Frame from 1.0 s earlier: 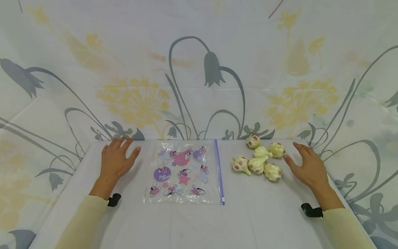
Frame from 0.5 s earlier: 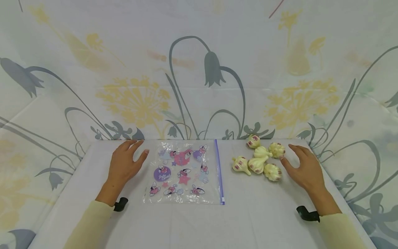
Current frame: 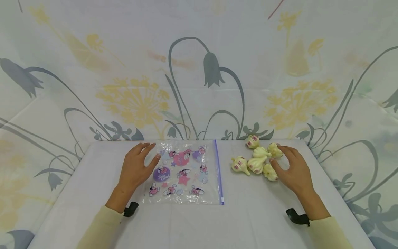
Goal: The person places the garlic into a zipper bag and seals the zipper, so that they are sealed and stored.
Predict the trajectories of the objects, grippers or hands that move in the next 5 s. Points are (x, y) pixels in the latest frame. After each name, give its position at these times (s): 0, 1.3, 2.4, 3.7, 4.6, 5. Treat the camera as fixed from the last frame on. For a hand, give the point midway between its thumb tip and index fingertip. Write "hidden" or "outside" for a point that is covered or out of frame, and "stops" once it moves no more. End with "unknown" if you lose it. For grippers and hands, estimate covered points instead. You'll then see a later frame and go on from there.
left hand: (159, 150) (202, 176) unknown
right hand: (275, 153) (241, 171) (226, 185) (222, 183) stops

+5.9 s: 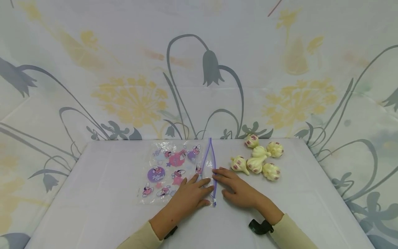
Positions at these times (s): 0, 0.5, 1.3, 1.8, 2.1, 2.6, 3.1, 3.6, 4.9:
garlic bulb: (271, 172) (271, 172) (271, 172) (271, 172) (271, 172) (271, 172) (274, 173) (263, 171) (221, 170)
right hand: (219, 183) (219, 184) (254, 167) (273, 165) (273, 168) (271, 171) (274, 172) (264, 170) (223, 170)

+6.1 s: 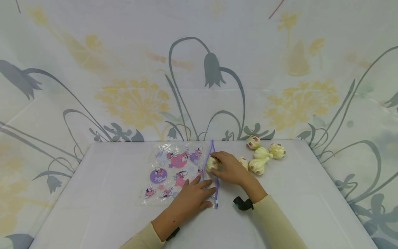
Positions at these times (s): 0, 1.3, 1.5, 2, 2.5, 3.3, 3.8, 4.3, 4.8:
garlic bulb: (213, 164) (207, 160) (204, 158) (201, 155) stops
right hand: (212, 162) (210, 156) (210, 154) (208, 155) (209, 158) (213, 158) (225, 160) (236, 161) (236, 162)

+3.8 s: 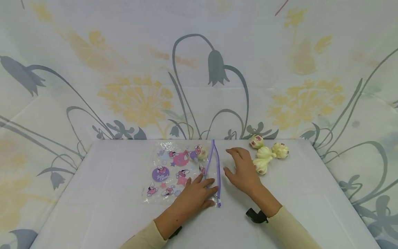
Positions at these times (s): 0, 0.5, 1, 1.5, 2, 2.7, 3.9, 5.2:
garlic bulb: (244, 164) (244, 164) (239, 163) (235, 163) (228, 162) (219, 162) (209, 158) (202, 155)
right hand: (228, 159) (238, 161) (239, 161) (233, 161) (226, 160) (218, 159) (213, 155) (210, 154)

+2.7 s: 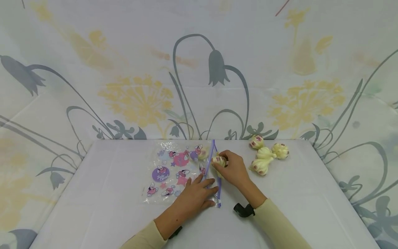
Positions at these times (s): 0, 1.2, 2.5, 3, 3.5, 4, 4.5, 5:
garlic bulb: (219, 162) (210, 158) (202, 155) stops
right hand: (218, 160) (213, 155) (210, 155) (210, 156) (218, 159) (234, 162) (249, 165) (257, 165)

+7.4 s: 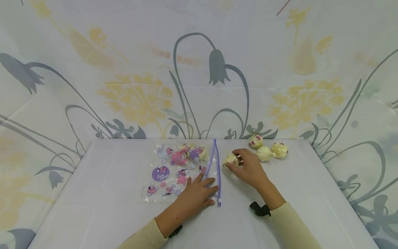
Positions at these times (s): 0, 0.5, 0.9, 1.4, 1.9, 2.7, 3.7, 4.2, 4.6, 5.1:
garlic bulb: (231, 161) (221, 160) (217, 159) (210, 159) (205, 157) (202, 154) stops
right hand: (230, 158) (220, 157) (220, 158) (216, 157) (212, 157) (215, 157) (239, 156) (255, 152) (262, 152) (265, 152)

